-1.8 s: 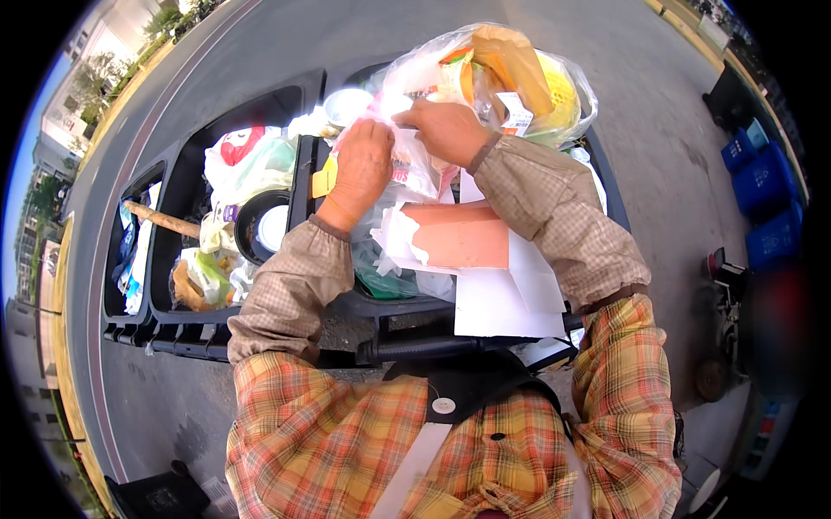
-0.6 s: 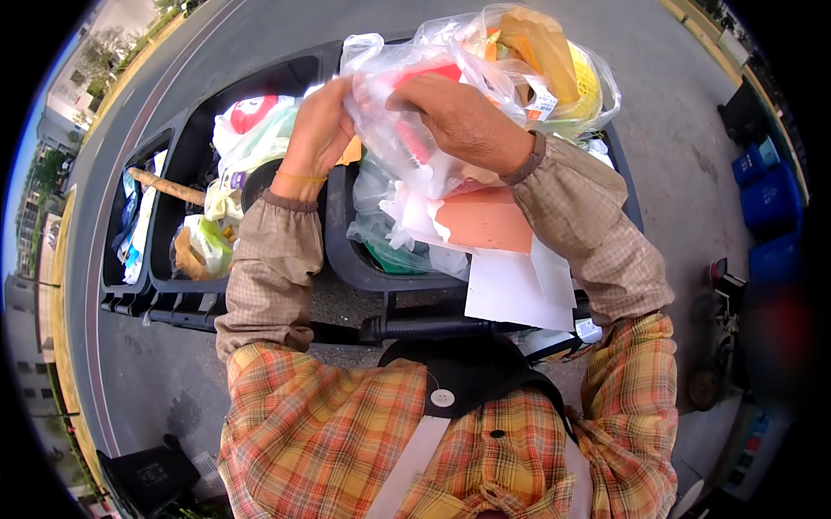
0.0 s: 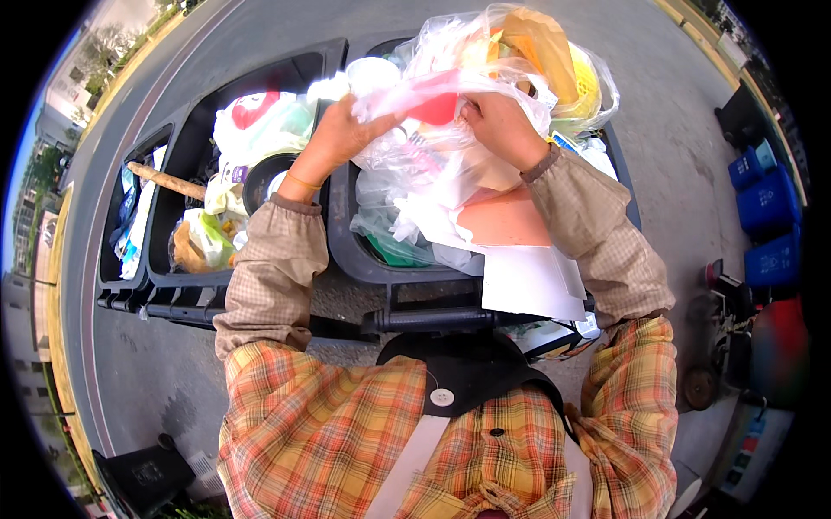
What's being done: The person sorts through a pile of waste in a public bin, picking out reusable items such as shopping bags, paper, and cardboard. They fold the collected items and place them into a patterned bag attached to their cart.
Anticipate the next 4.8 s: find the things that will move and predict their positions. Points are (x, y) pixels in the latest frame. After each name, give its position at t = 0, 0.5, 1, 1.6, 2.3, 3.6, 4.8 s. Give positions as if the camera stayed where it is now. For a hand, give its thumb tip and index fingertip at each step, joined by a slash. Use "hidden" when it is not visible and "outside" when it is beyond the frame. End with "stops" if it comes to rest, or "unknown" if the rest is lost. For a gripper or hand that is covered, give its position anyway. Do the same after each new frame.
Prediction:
translucent printed plastic bag: (422, 130) (415, 137) (451, 161) (445, 121) (458, 106) hidden (463, 114)
red and white paper food box: (435, 110) (434, 98) (497, 128) (554, 75) (581, 64) (659, 198) (564, 218)
flattened white and brown cardboard: (509, 244) (509, 244) (509, 244) (509, 244) (509, 244) (509, 244) (509, 262)
left hand: (399, 119)/(387, 102) (359, 89)/(380, 83) (444, 141)/(446, 135) (404, 136)/(403, 121) (509, 97)/(537, 84) (655, 174)/(649, 137) (497, 247)/(514, 236)
right hand: (465, 110)/(464, 108) (447, 118)/(434, 73) (514, 158)/(496, 132) (611, 84)/(613, 87) (624, 101)/(618, 102) (691, 192)/(675, 178) (567, 242)/(562, 236)

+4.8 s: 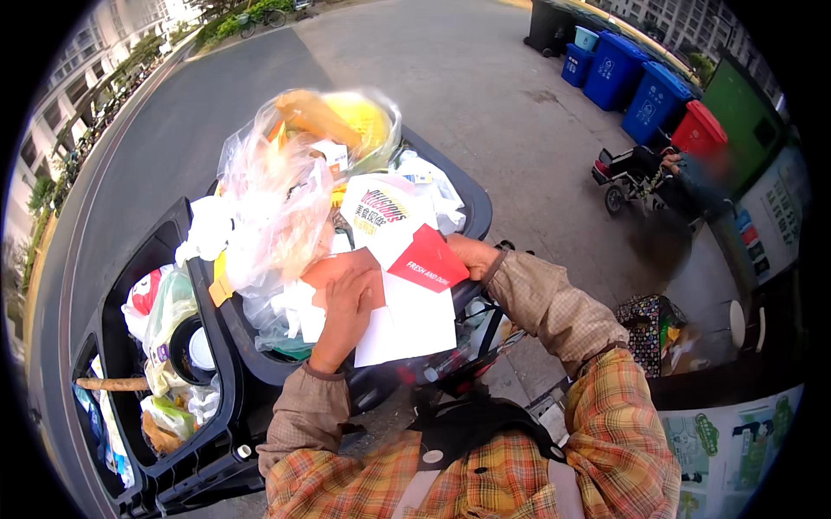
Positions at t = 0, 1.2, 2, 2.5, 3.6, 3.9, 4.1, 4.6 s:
red and white paper food box: (403, 234) (575, 256) (552, 216) (530, 254) (529, 256) (535, 251) (558, 236) (582, 263)
flattened white and brown cardboard: (383, 298) (585, 280) (583, 182) (543, 207) (546, 212) (563, 202) (593, 198) (613, 231)
small yellow-brown scrap: hidden (623, 260) (573, 212) (529, 244) (376, 204) hidden hidden hidden
left hand: (363, 295)/(370, 277) (537, 246)/(540, 243) (580, 224)/(577, 217) (522, 257)/(517, 250) (399, 213)/(379, 211) (369, 230)/(350, 207) (559, 246)/(563, 240) (569, 267)/(581, 252)
right hand: (416, 249)/(414, 247) (602, 267)/(593, 258) (579, 219)/(581, 211) (557, 232)/(550, 223) (557, 240)/(552, 235) (569, 237)/(566, 232) (591, 237)/(592, 229) (609, 263)/(607, 258)

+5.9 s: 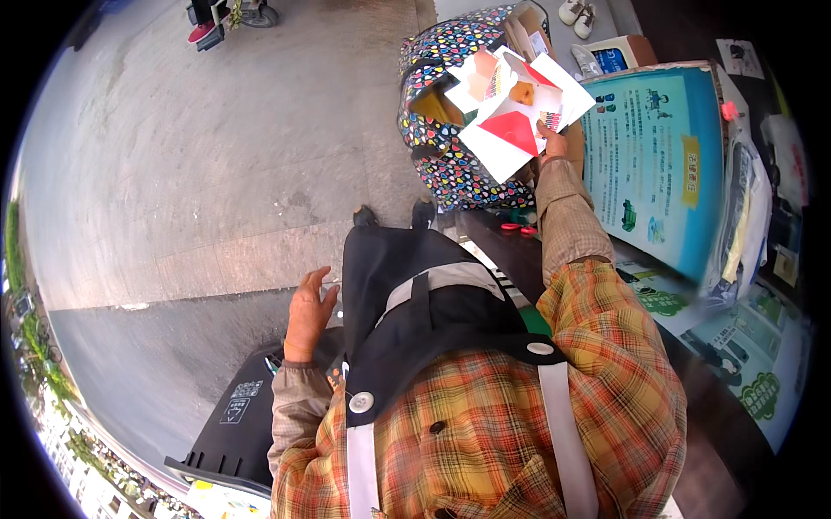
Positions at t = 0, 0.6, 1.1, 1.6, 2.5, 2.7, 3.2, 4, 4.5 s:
red and white paper food box: (522, 114) (522, 117) (486, 89) (463, 95) (497, 146) (489, 116) (435, 62) (420, 71) (433, 68)
flattened white and brown cardboard: (506, 97) (527, 121) (524, 96) (513, 83) (540, 149) (519, 97) (450, 41) (464, 58) (468, 59)
black bag with colorful pattern: (467, 117) (479, 89) (504, 89) (504, 89) (472, 103) (461, 107) (463, 99) (464, 92) (487, 100)
left hand: (330, 289)/(323, 269) (440, 99)/(446, 80) (503, 89)/(508, 77) (468, 94)/(473, 88) (473, 83)/(465, 60) (423, 39)/(415, 39) (421, 27)/(421, 34) (416, 30)/(421, 33) (387, 41)/(388, 47)
right hand: (538, 123)/(540, 118) (539, 134)/(543, 135) (508, 116)/(516, 119) (495, 111)/(502, 113) (517, 165)/(523, 170) (511, 130)/(516, 133) (454, 44)/(479, 44) (432, 69)/(434, 58) (438, 71)/(438, 66)

